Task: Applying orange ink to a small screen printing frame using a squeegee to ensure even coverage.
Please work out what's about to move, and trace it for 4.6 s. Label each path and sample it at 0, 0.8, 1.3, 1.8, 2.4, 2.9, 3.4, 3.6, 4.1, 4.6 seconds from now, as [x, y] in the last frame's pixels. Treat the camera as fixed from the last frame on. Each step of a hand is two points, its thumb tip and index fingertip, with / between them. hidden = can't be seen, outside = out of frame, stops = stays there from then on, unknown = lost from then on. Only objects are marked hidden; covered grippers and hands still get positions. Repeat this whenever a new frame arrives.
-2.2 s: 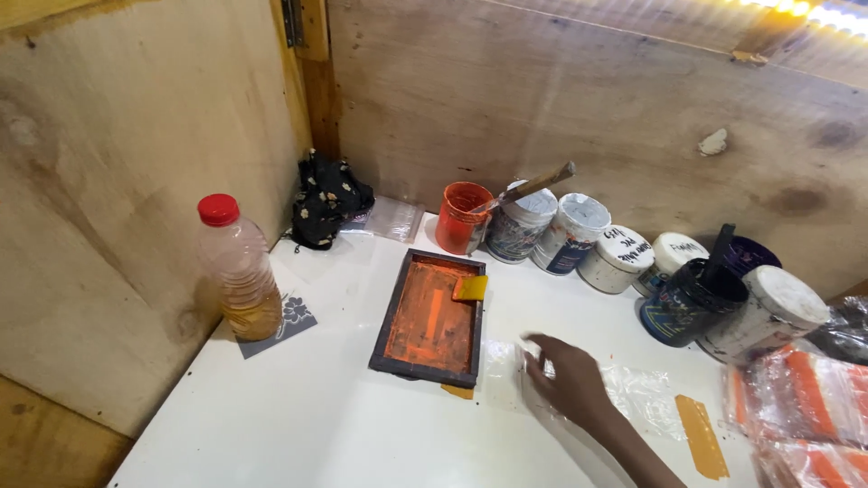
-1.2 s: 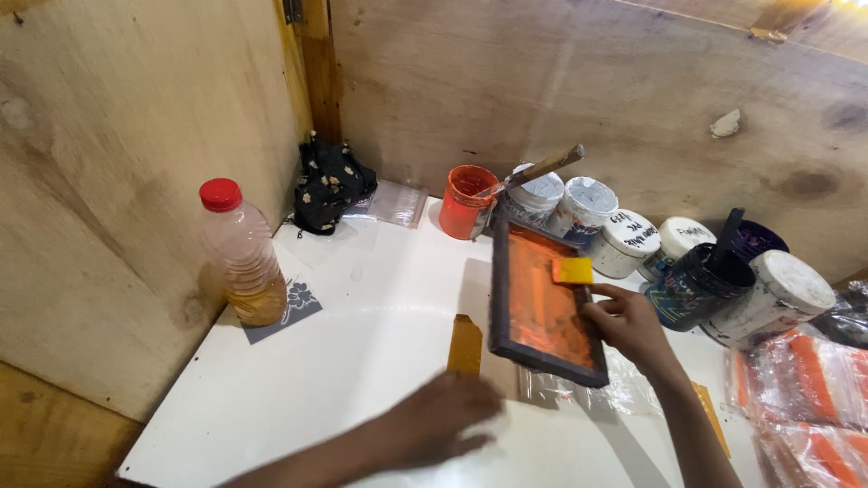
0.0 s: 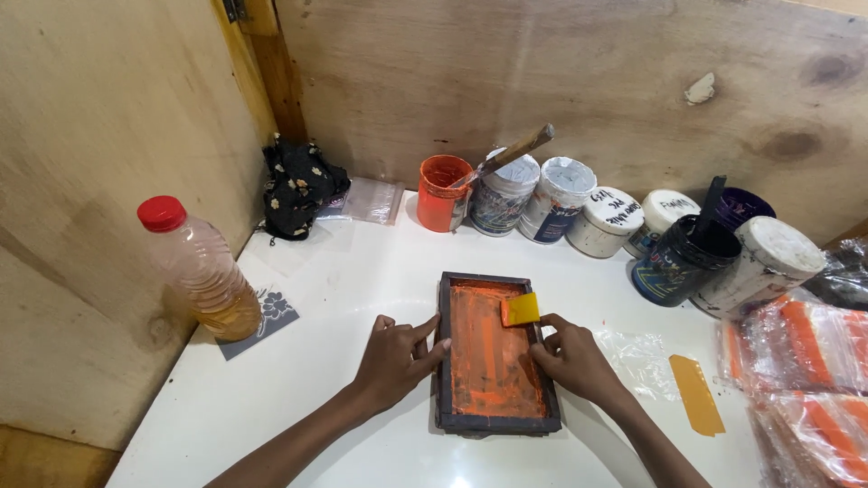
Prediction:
small yellow squeegee: [519, 310] [519, 315] [519, 315] [513, 312] [498, 294] [490, 289] stops
left hand: [448, 343]/[447, 320] [446, 348]/[442, 322] [450, 349]/[450, 307] [461, 359]/[450, 307] stops
right hand: [534, 345]/[535, 322] [528, 351]/[538, 335] [548, 312]/[549, 305] [521, 314]/[529, 293] [510, 294]/[500, 288] [510, 291]/[498, 286] [505, 299]/[496, 291] stops

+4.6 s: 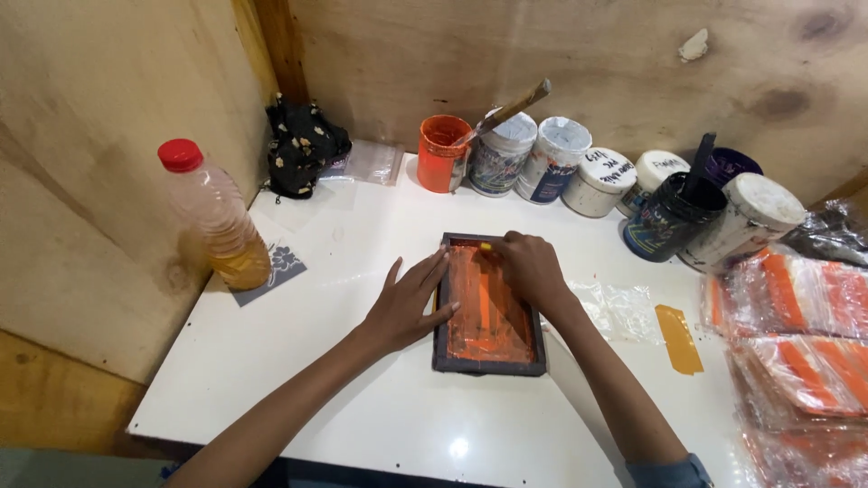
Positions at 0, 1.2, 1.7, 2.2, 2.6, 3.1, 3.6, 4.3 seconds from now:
small yellow squeegee: [488, 252] [479, 327] [497, 293] [521, 249] [507, 251] [471, 259] [468, 298] [486, 337]
right hand: [501, 259]/[492, 251] [504, 339]/[490, 319] [515, 295]/[515, 288] [523, 248]/[523, 237] [506, 257]/[506, 247] [478, 261]/[470, 256] [493, 301]/[471, 291] [510, 337]/[488, 326]

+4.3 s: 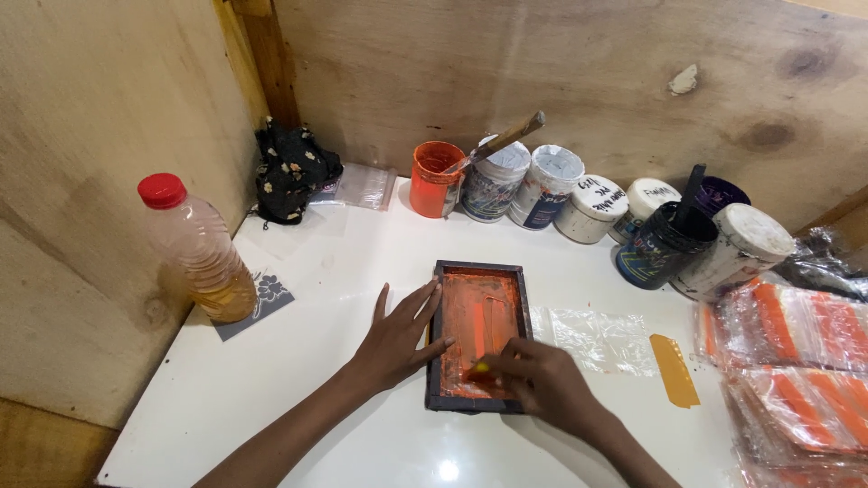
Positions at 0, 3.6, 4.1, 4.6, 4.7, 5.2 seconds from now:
small yellow squeegee: [480, 370] [522, 286] [500, 289] [478, 302] [473, 309] [476, 338]
right hand: [505, 371]/[482, 359] [529, 288]/[528, 267] [495, 296]/[502, 289] [483, 309]/[478, 295] [479, 315]/[476, 302] [497, 349]/[482, 335]

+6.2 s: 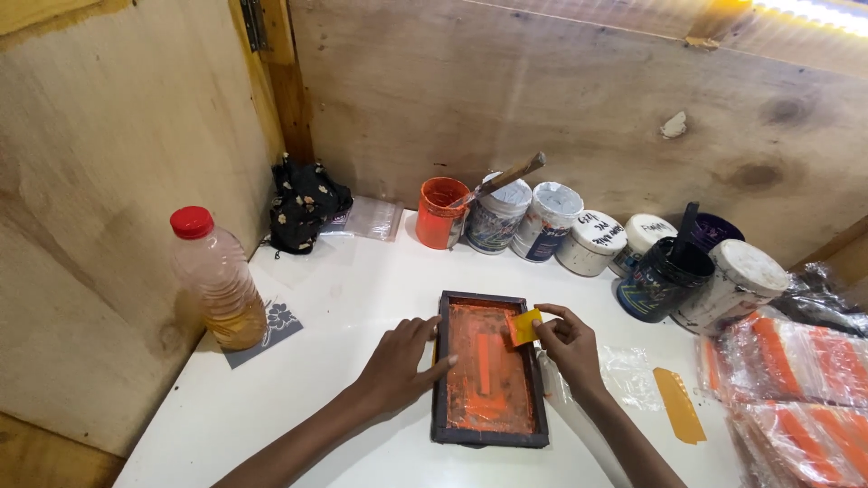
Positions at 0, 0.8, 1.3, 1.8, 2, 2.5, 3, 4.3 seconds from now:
small black screen printing frame with orange ink: [487, 369] [486, 372] [485, 371] [484, 372] [483, 370] [479, 371] [436, 315] [413, 296]
small yellow squeegee: [523, 327] [517, 332] [516, 329] [515, 329] [515, 329] [514, 330] [470, 270] [443, 249]
left hand: [452, 358]/[442, 320] [451, 343]/[455, 314] [451, 339]/[455, 309] [448, 340]/[457, 314] [446, 340]/[455, 315] [446, 336]/[453, 299] [397, 294]/[389, 262] [372, 274]/[371, 240]
right hand: [536, 321]/[535, 308] [549, 323]/[538, 310] [542, 329]/[533, 315] [540, 330]/[532, 316] [540, 330]/[532, 316] [540, 331]/[532, 316] [525, 341]/[515, 328] [485, 395]/[461, 372]

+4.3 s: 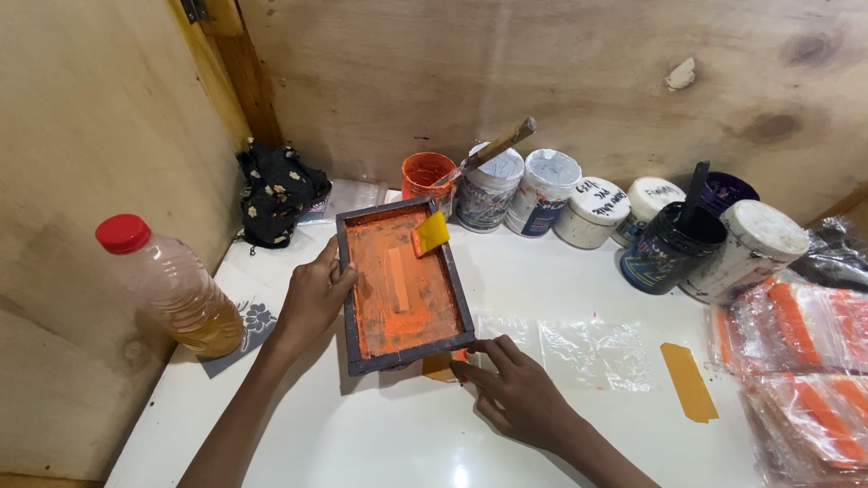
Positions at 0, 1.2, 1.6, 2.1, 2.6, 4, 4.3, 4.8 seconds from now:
small black screen printing frame with orange ink: [403, 285] [528, 321] [547, 317] [512, 349] [505, 353] [523, 346] [534, 336] [518, 351]
small yellow squeegee: [430, 235] [562, 279] [581, 282] [540, 307] [534, 312] [552, 307] [566, 301] [547, 312]
left hand: [353, 267]/[351, 230] [426, 331]/[442, 307] [427, 356]/[444, 347] [429, 356]/[445, 346] [429, 355]/[442, 344] [427, 351]/[445, 346] stops
right hand: [481, 390]/[454, 367] [576, 324]/[575, 298] [592, 321]/[594, 298] [556, 345]/[552, 328] [550, 351]/[547, 334] [568, 343]/[565, 326] [578, 337]/[578, 320] [562, 348]/[562, 333]

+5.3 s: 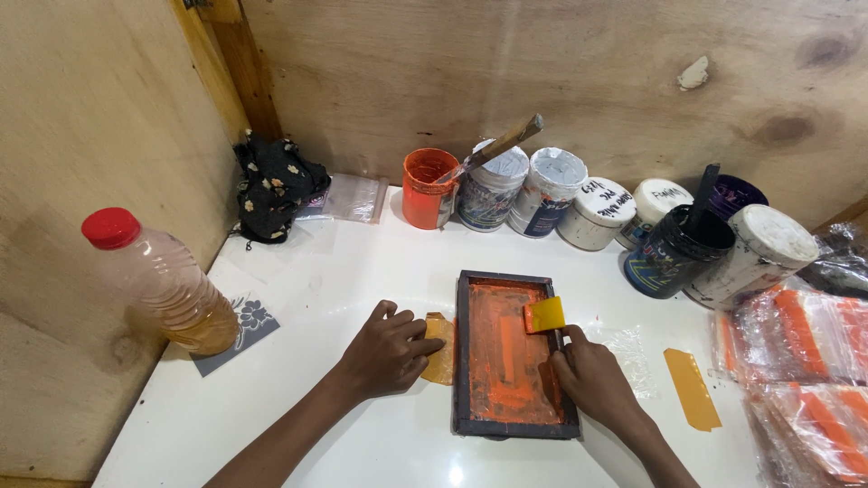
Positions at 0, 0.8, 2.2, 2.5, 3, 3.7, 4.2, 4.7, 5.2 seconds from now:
small black screen printing frame with orange ink: [513, 355] [502, 359] stops
small yellow squeegee: [544, 316] [535, 318] [532, 319] [531, 318] [531, 318] [522, 314] [526, 305] stops
left hand: [422, 350]/[438, 346] [421, 349]/[437, 347] [420, 348]/[437, 344] [420, 347]/[437, 337] [439, 322]/[446, 281] [454, 302]/[463, 278] stops
right hand: [558, 352]/[559, 336] [548, 356]/[547, 340] [545, 357]/[545, 342] [541, 359]/[546, 342] [544, 322]/[551, 298] [529, 309]/[527, 297] [530, 303]/[529, 288] stops

